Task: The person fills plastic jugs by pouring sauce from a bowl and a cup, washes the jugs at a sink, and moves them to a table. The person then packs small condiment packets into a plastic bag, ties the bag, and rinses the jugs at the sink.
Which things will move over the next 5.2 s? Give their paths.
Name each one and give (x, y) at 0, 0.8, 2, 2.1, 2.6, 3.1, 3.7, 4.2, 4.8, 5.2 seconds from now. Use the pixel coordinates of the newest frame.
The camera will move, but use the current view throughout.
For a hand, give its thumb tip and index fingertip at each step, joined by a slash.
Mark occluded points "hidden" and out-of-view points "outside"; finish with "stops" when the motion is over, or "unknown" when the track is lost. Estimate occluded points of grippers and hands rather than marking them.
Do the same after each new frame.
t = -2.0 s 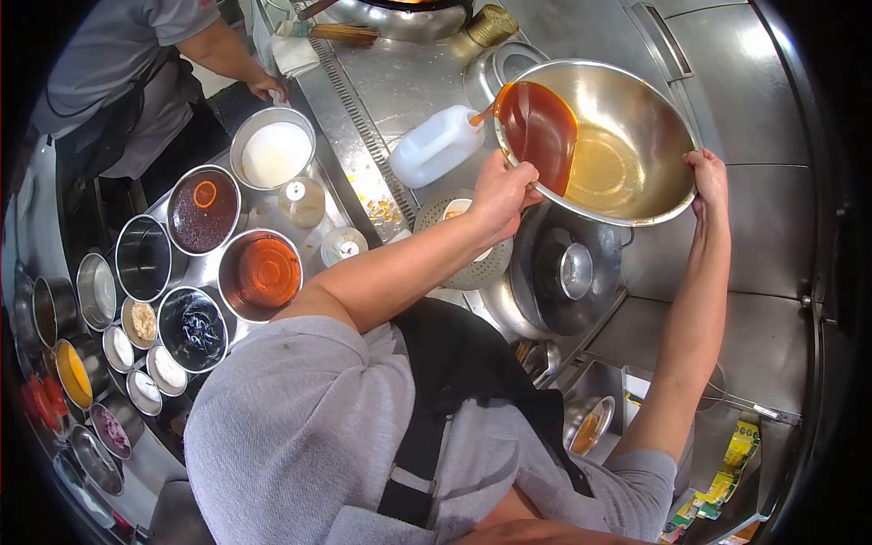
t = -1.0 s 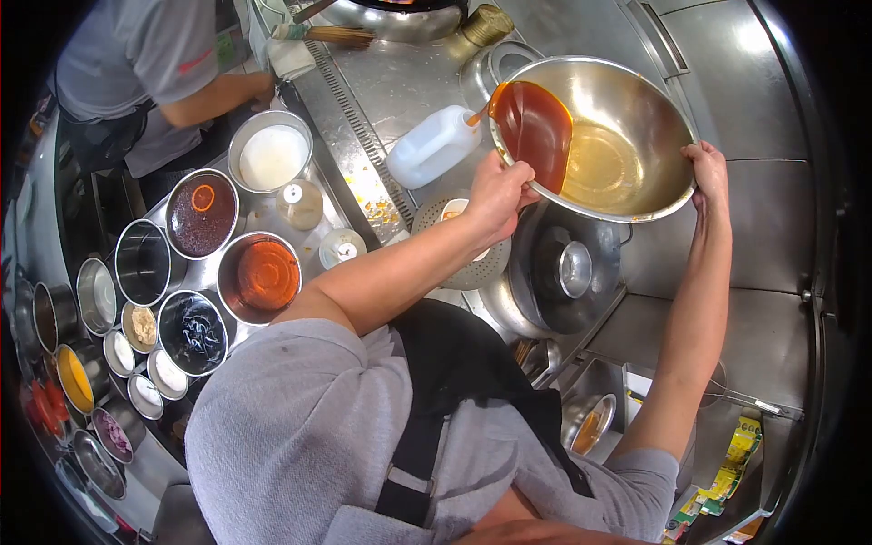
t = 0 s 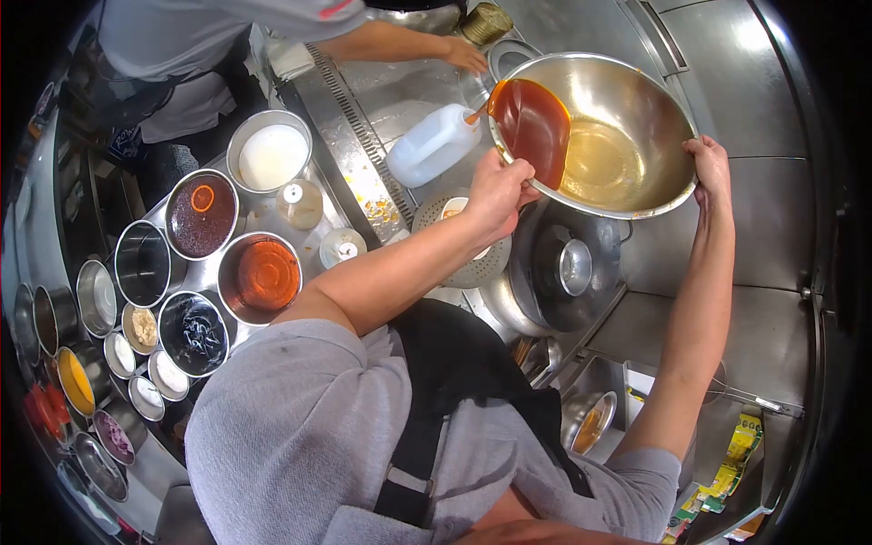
right hand: (685, 142)/(687, 141) (687, 140)/(688, 140) (685, 130)/(684, 131) (686, 130)/(684, 133) (687, 129)/(686, 131) (689, 126)/(690, 132) (691, 119)/(692, 127) (691, 114)/(695, 124) (691, 111)/(697, 122) (691, 105)/(699, 117)

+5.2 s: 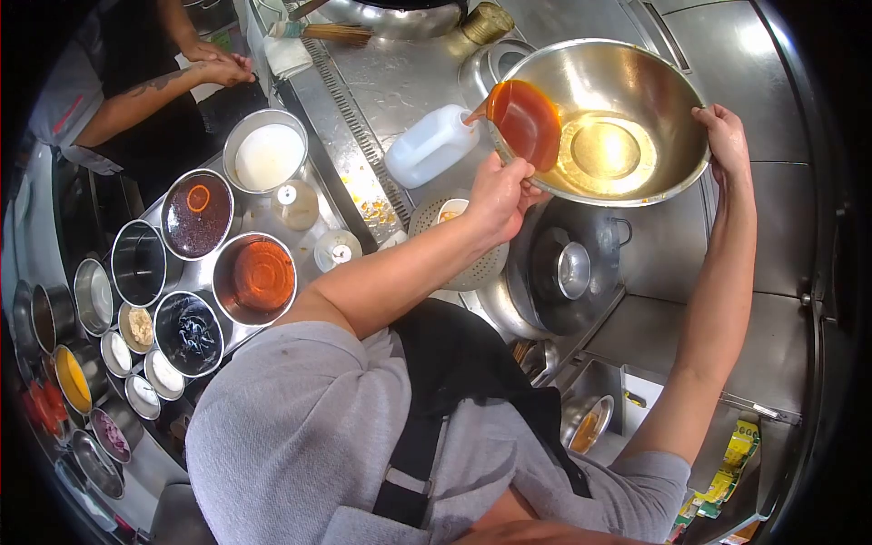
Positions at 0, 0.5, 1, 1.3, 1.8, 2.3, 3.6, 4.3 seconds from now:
large stainless steel bowl: (601, 123) (603, 119) (606, 114) (604, 111) (605, 108) (605, 102) (591, 97) (524, 145)
left hand: (531, 169)/(529, 153) (531, 168)/(530, 153) (533, 166)/(534, 154) (532, 164)/(531, 152) (530, 165)/(536, 156) (530, 164)/(533, 160) (515, 163)/(522, 163) (526, 148)/(518, 140)
right hand: (695, 108)/(702, 121) (696, 103)/(705, 116) (699, 92)/(705, 107) (698, 85)/(704, 100) (696, 75)/(702, 91) (692, 58)/(702, 78) (667, 46)/(681, 63) (592, 356)/(587, 353)

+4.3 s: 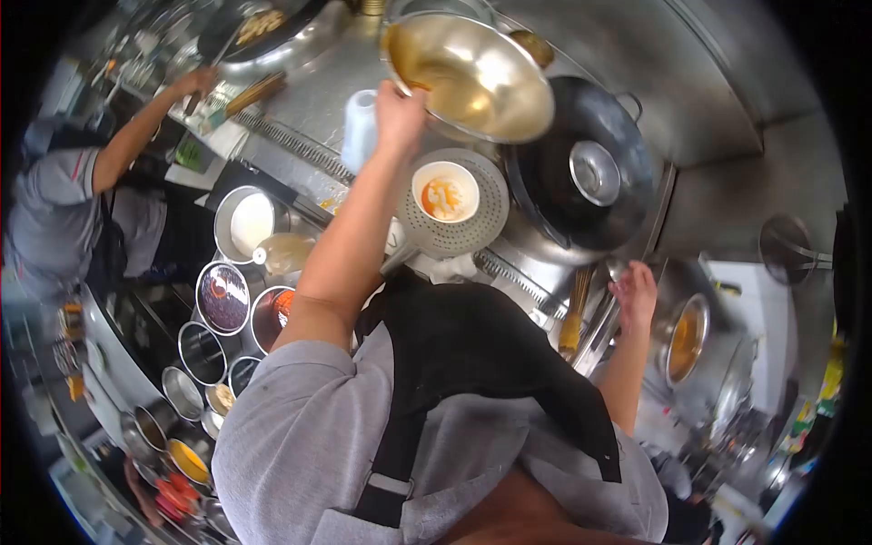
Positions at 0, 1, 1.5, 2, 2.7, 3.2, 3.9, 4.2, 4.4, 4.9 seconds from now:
large stainless steel bowl: (467, 78) (430, 98) (422, 101) (422, 101) (422, 101) hidden hidden hidden hidden hidden
white translucent plastic jug: (358, 131) (358, 131) (336, 135) (329, 120) (599, 153) (698, 422) (580, 518) (543, 523) (536, 522) (531, 517)
left hand: (422, 90)/(412, 88) (415, 132)/(407, 140) (356, 128)/(344, 132) (328, 95)/(320, 98) (624, 28)/(586, 37) (766, 404)/(735, 419) (588, 513)/(586, 513) (549, 513)/(547, 516) (542, 512)/(539, 516) (531, 510)/(528, 511)
right hand: (638, 265)/(633, 263) (558, 378)/(558, 381) (559, 378)/(566, 379) (552, 383)/(562, 383) (550, 418)/(558, 421) (500, 484)/(494, 482) (424, 495)/(423, 492) (462, 524)/(463, 521) (481, 534)/(479, 535) (480, 536)/(474, 542)

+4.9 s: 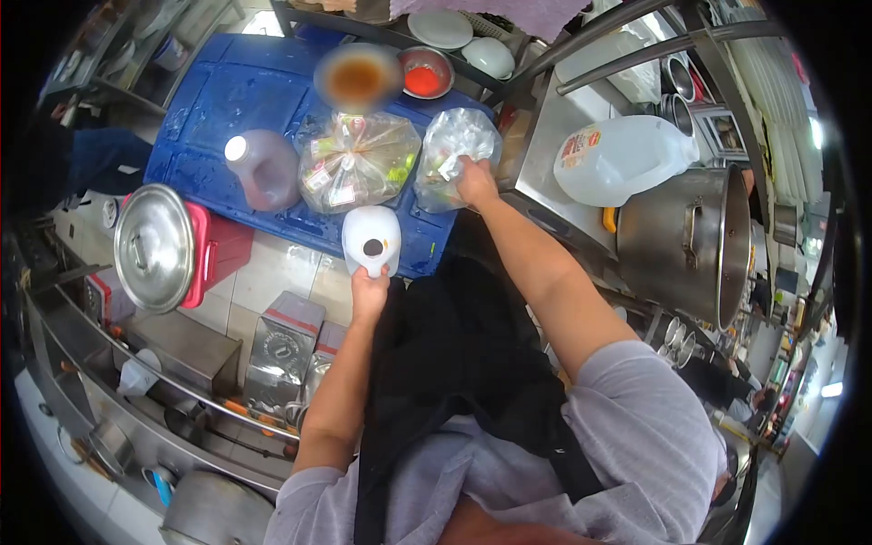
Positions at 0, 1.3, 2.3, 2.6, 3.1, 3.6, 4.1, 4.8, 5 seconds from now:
white translucent plastic jug: (371, 240) (235, 251) (215, 129) stops
translucent plastic bag of silver packets: (456, 157) (456, 141) (433, 196) (447, 192) (452, 199) (439, 211) (452, 208) (438, 211) (439, 205)
left hand: (388, 271)/(387, 263) (227, 275)/(217, 260) (189, 161)/(173, 160) (423, 237)/(419, 199) (417, 213)/(423, 200) (407, 227)/(408, 209) (402, 229)/(408, 219) (389, 217)/(378, 225) (393, 225)/(399, 198)
right hand: (465, 179)/(467, 153) (370, 164)/(357, 151) (440, 203)/(445, 203) (431, 208)/(433, 206) (442, 217)/(439, 199) (473, 193)/(476, 193) (445, 226)/(434, 198) (430, 201)/(421, 190) (455, 198)/(447, 161)

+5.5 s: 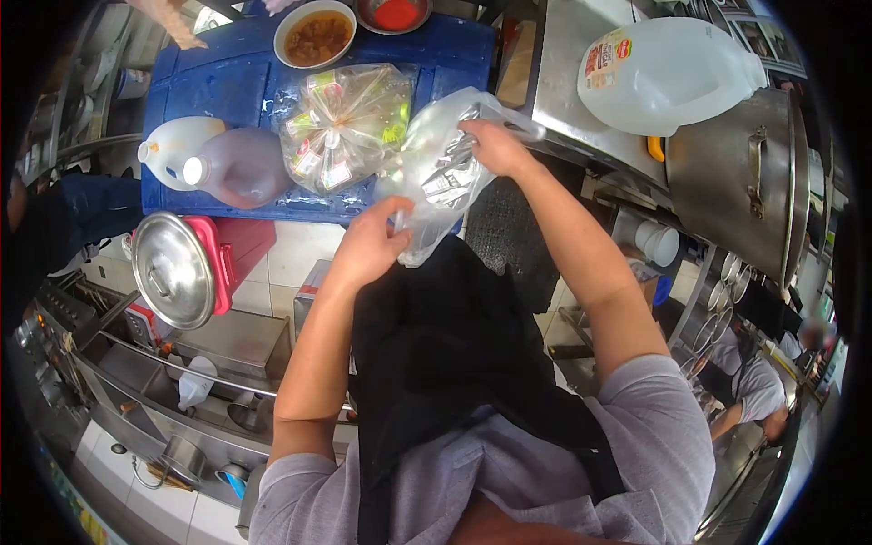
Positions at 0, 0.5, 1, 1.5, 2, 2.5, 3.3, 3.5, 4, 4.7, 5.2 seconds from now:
translucent plastic bag of silver packets: (446, 166) (455, 182) (451, 165) (431, 176) (445, 171) (441, 162) (450, 176) (450, 169) (427, 158) stops
left hand: (399, 238)/(405, 204) (439, 156)/(442, 155) (409, 122)/(431, 84) (369, 156)/(398, 113) (379, 154)/(407, 100) (379, 152)/(403, 96) (402, 151)/(414, 99) (404, 157)/(427, 110) (367, 135)/(381, 97) (395, 114)/(417, 110) (431, 159)/(439, 150)
right hand: (482, 147)/(461, 132) (459, 147)/(455, 129) (467, 195)/(446, 184) (434, 136)/(428, 116) (436, 139)/(428, 135) (443, 211)/(428, 208) (457, 172)/(466, 168) (407, 166)/(428, 143) (428, 157)/(429, 145) (409, 142)/(414, 126) (420, 149)/(411, 138)

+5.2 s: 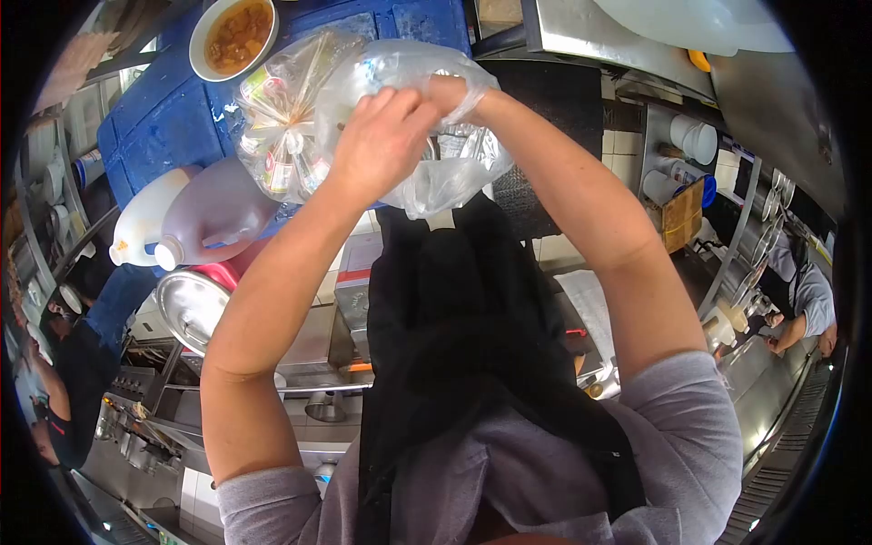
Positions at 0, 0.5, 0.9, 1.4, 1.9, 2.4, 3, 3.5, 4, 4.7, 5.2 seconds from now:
translucent plastic bag of silver packets: (422, 128) (418, 128) (424, 130) (418, 128) (410, 116) (396, 113) (415, 106) (413, 96) (374, 61) (392, 27) (405, 55)
left hand: (420, 132)/(426, 121) (428, 161)/(421, 145) (421, 167)/(408, 154) (398, 74)/(401, 56) (365, 45)/(346, 21) (351, 33)/(340, 0) (370, 22)/outside (378, 15)/outside (275, 159)/(244, 59) outside outside
right hand: (404, 116)/(389, 105) (427, 112)/(417, 99) (446, 115)/(435, 92) (390, 66)/(372, 50) (399, 81)/(386, 70) (411, 113)/(402, 97) (435, 55)/(431, 41) (443, 101)/(456, 70) (385, 9)/outside outside (385, 52)/(402, 13)

